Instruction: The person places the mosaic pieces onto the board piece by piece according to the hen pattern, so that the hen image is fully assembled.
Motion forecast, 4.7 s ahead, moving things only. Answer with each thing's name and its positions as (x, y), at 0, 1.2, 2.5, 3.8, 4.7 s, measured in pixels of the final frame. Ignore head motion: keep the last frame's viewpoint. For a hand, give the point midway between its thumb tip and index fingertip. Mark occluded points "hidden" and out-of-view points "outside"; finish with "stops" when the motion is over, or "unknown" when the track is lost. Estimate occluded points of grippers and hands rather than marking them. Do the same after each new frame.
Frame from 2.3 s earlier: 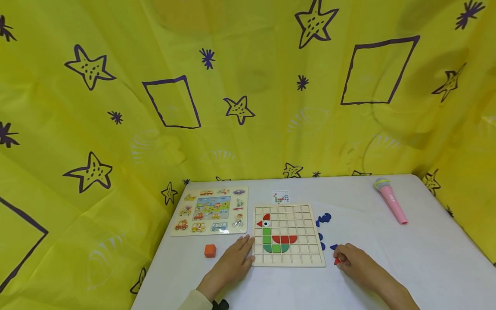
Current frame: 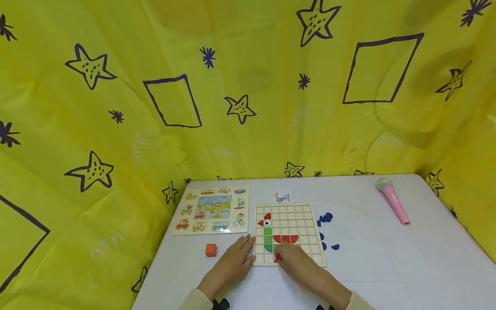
right hand: (281, 261) (280, 261) (279, 262) (309, 226) (326, 226)

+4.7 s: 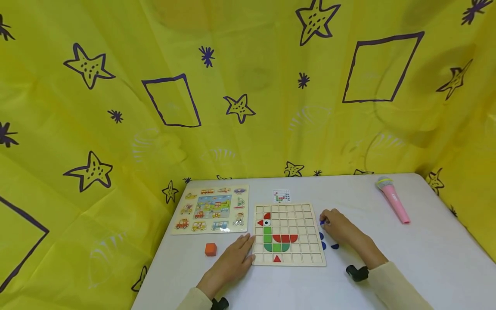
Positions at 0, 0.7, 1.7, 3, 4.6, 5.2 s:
blue semicircle mosaic piece: (322, 222) hidden (328, 225) (294, 228) stops
right hand: (326, 225) (333, 225) (331, 228) (296, 231) stops

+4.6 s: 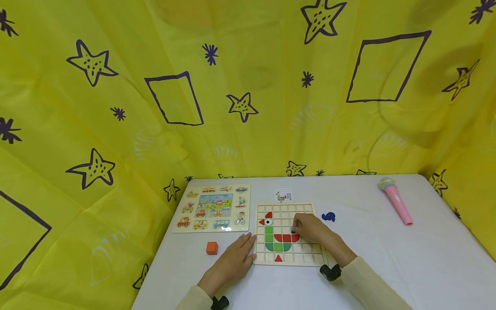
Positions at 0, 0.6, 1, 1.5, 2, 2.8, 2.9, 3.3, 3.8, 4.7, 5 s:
right hand: (297, 231) (297, 229) (297, 230) (297, 230) (298, 230) (296, 230) (297, 229) (311, 219) (327, 218) (337, 217) (338, 215)

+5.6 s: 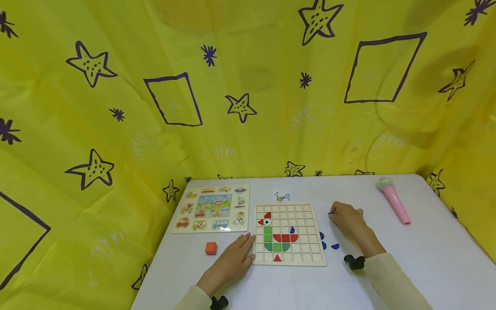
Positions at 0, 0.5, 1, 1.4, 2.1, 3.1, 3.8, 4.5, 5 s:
blue semicircle mosaic piece: (330, 213) (332, 214) (333, 215) (333, 215) (304, 220) (300, 223) stops
right hand: (336, 217) (336, 215) (336, 218) (334, 218) (304, 223) (303, 223) (304, 224) (314, 217) (342, 222)

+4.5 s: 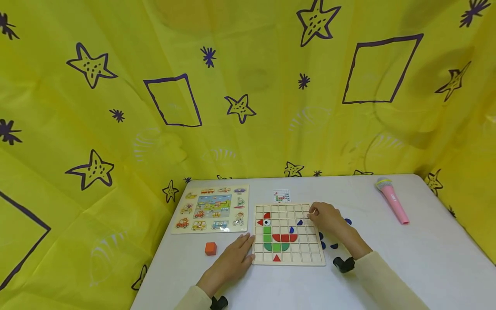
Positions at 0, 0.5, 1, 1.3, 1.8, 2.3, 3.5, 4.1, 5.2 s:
blue semicircle mosaic piece: (336, 223) (336, 223) (336, 220) (332, 216) (333, 217) (333, 217) (309, 225) (303, 228) (301, 231)
right hand: (314, 217) (341, 222) (341, 223) (339, 219) (337, 220) (335, 220) (311, 229) (304, 233) (305, 229)

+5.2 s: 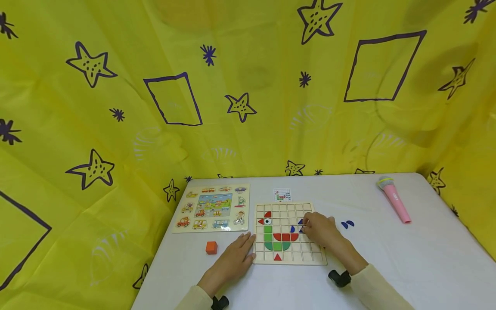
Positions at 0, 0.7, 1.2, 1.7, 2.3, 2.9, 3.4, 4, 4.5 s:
blue semicircle mosaic piece: (345, 225) (345, 225) (342, 224) (340, 226) (337, 229) (325, 229) (306, 234) (304, 236) (303, 238)
right hand: (306, 228) (348, 227) (345, 228) (343, 229) (339, 232) (327, 233) (308, 238) stops

